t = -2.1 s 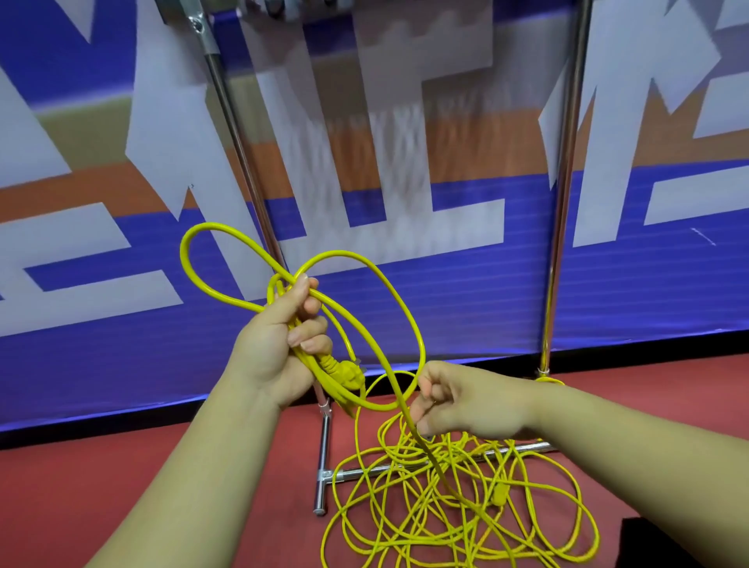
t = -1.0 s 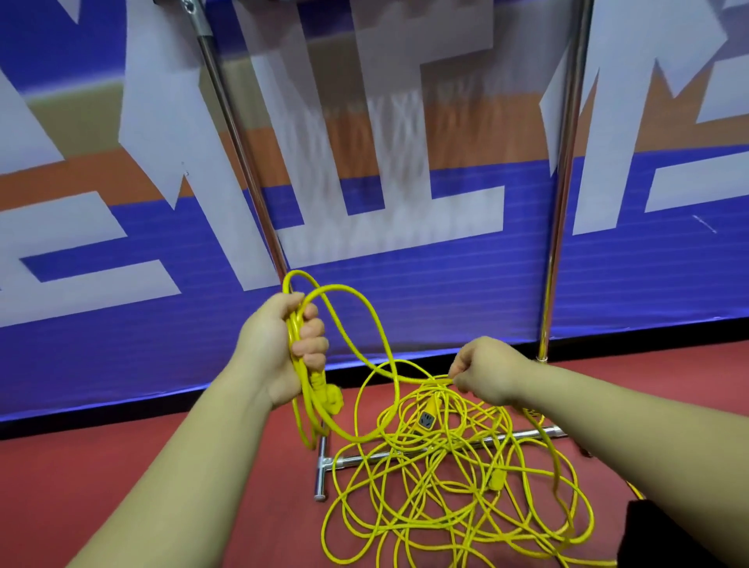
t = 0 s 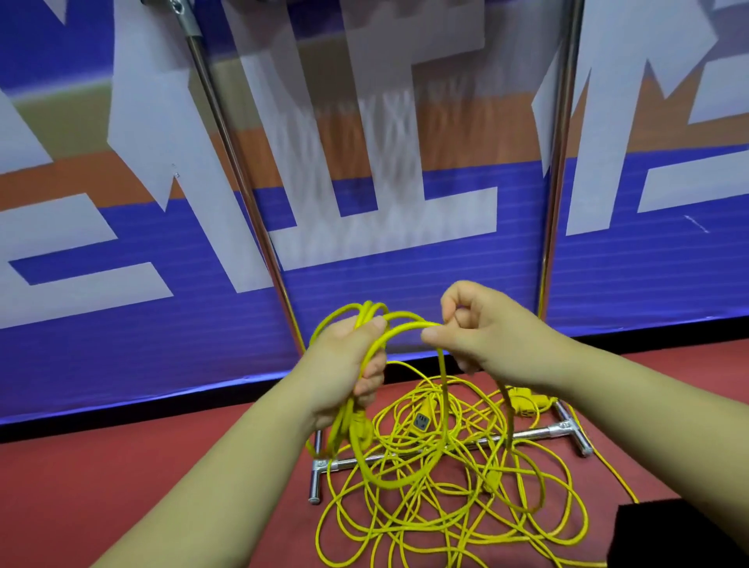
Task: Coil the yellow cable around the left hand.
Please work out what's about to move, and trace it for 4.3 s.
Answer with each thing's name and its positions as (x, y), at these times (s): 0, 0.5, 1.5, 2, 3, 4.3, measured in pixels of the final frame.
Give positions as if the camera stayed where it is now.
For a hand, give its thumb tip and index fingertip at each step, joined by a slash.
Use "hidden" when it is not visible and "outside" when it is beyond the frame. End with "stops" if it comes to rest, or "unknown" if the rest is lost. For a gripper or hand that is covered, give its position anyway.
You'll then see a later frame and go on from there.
yellow extension cable: (360, 431) (341, 423) (337, 439) (343, 441) (334, 401) (394, 424)
left hand: (383, 316)/(380, 342) (351, 310)/(356, 331) (384, 363)/(387, 361) (394, 361)/(386, 371) (342, 310)/(344, 327) (432, 339)/(431, 350)
right hand: (423, 336)/(446, 324) (442, 326)/(438, 326) (447, 326)/(456, 327) (440, 335)/(449, 334) (451, 356)/(452, 345) (443, 311)/(456, 301)

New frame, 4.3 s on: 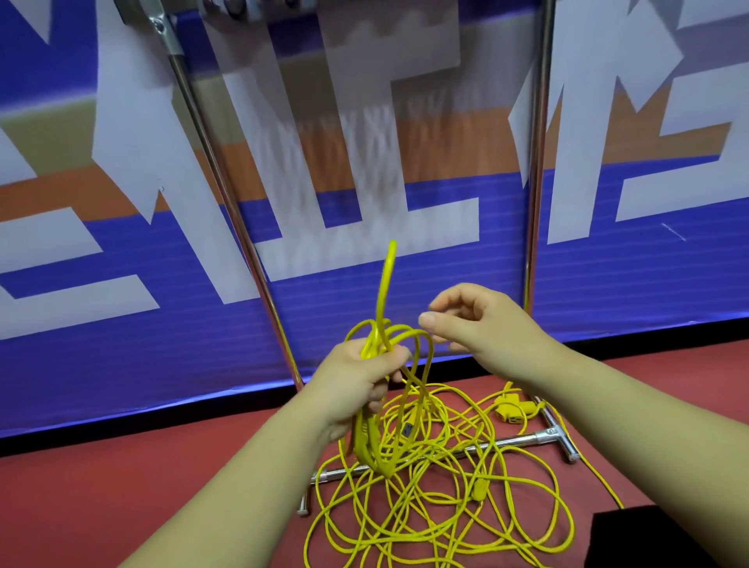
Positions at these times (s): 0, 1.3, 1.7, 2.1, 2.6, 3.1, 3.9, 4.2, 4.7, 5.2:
yellow extension cable: (370, 436) (284, 406) (287, 440) (282, 416) (289, 421) (292, 410) (319, 446) (321, 453) (301, 458) (297, 464)
right hand: (414, 323)/(429, 312) (371, 419)/(386, 399) (433, 366)/(432, 365) (409, 426)/(409, 419) (403, 330)/(411, 342) (407, 408)/(436, 414) (365, 391)/(381, 367) (380, 392)/(407, 369) (397, 353)/(397, 347) (385, 364)/(399, 349)

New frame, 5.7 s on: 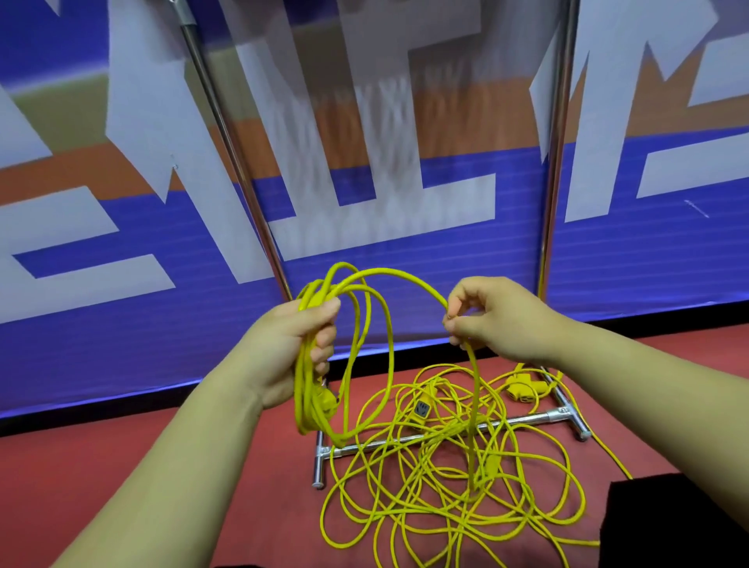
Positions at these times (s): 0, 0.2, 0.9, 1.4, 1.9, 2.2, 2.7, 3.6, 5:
yellow extension cable: (325, 403) (339, 423) (407, 433) (393, 379) (357, 377) (332, 398) (337, 383) (372, 402) (334, 367)
left hand: (341, 304)/(327, 317) (371, 334)/(360, 337) (453, 363)/(443, 359) (401, 287)/(385, 294) (349, 281)/(341, 292) (328, 289)/(325, 309) (313, 278)/(312, 294) (404, 320)/(400, 328) (284, 280)/(288, 298)
right hand: (450, 323)/(456, 318) (438, 312)/(445, 307) (436, 296)/(441, 286) (433, 366)/(438, 344) (410, 358)/(421, 346) (466, 322)/(461, 325) (428, 433)/(416, 425) (433, 322)/(448, 309) (399, 399)/(398, 394)

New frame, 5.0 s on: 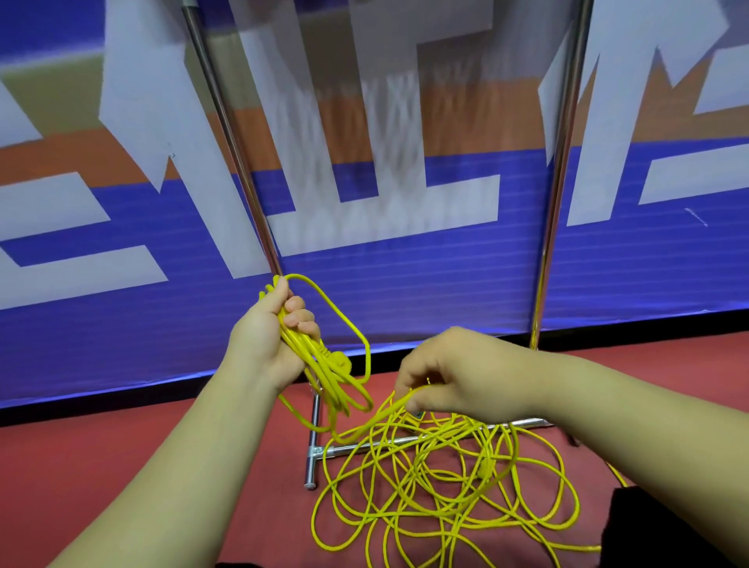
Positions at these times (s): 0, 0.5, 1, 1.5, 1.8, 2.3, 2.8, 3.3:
yellow extension cable: (336, 368) (376, 413) (391, 431) (366, 435) (347, 379) (325, 382) (376, 435) (409, 434)
left hand: (285, 276)/(288, 295) (395, 318)/(393, 338) (436, 332)/(420, 345) (429, 339)/(401, 354) (344, 269)/(330, 293) (312, 287)/(315, 296) (406, 339)/(404, 348) (453, 362)/(438, 366)
right hand: (403, 402)/(402, 397) (418, 319)/(417, 313) (447, 308)/(471, 300) (436, 320)/(461, 315) (428, 343)/(431, 335) (439, 333)/(437, 328) (428, 290)/(434, 282) (465, 264)/(464, 264)

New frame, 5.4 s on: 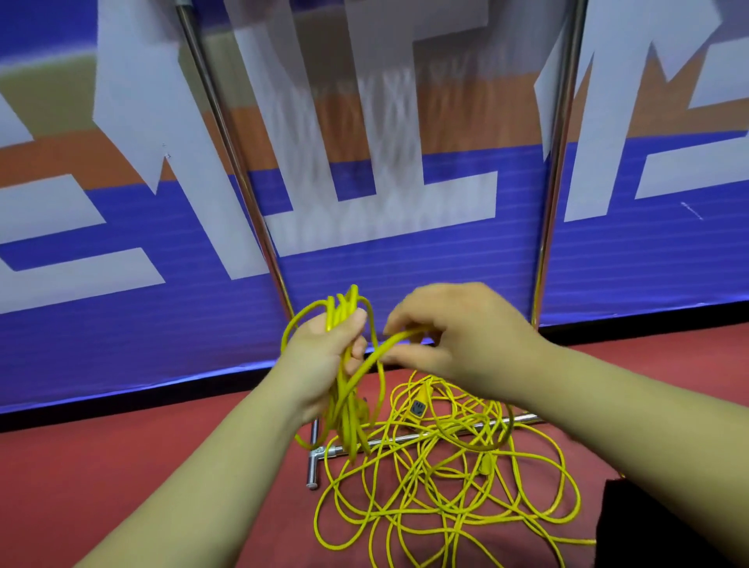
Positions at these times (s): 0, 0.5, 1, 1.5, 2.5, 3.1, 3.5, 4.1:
yellow extension cable: (351, 412) (402, 429) (389, 435) (367, 415) (402, 436) (389, 381) (357, 395) (328, 392)
left hand: (366, 312)/(361, 340) (416, 297)/(417, 328) (419, 345)/(414, 354) (383, 283)/(382, 318) (441, 355)/(426, 376) (372, 279)/(382, 285) (336, 278)/(348, 296) (319, 291)/(317, 310)
right hand: (380, 356)/(385, 336) (458, 313)/(468, 314) (456, 306)/(449, 305) (462, 327)/(469, 324) (429, 271)/(425, 263) (405, 372)/(421, 357) (469, 324)/(465, 328) (408, 398)/(385, 393)

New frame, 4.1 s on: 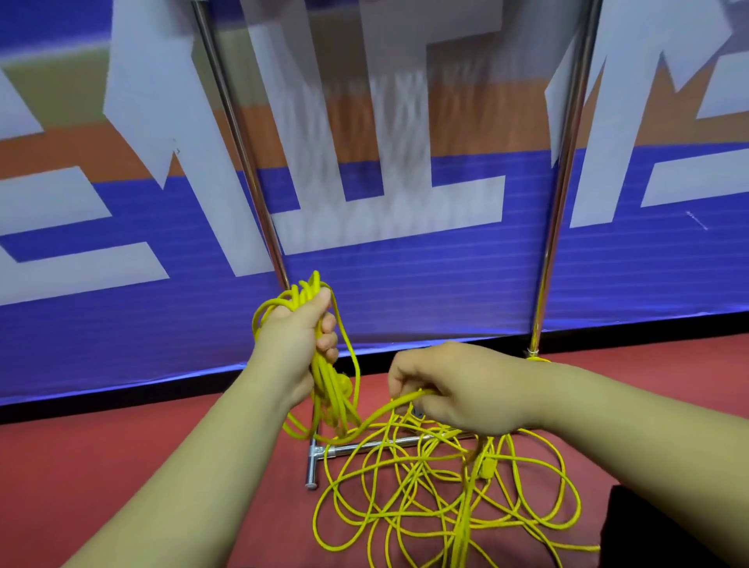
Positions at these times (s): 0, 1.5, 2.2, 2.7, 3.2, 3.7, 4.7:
yellow extension cable: (337, 391) (372, 437) (353, 389) (334, 378) (300, 387) (357, 416) (297, 397)
left hand: (329, 290)/(328, 309) (410, 362)/(415, 355) (361, 277)/(356, 300) (307, 264)/(308, 292) (276, 291)/(276, 311) (386, 324)/(388, 341) (307, 311)/(313, 321)
right hand: (417, 399)/(395, 393) (445, 315)/(453, 309) (450, 378)/(466, 352) (435, 397)/(442, 373) (431, 370)/(422, 363) (412, 317)/(422, 306) (438, 310)/(420, 294)

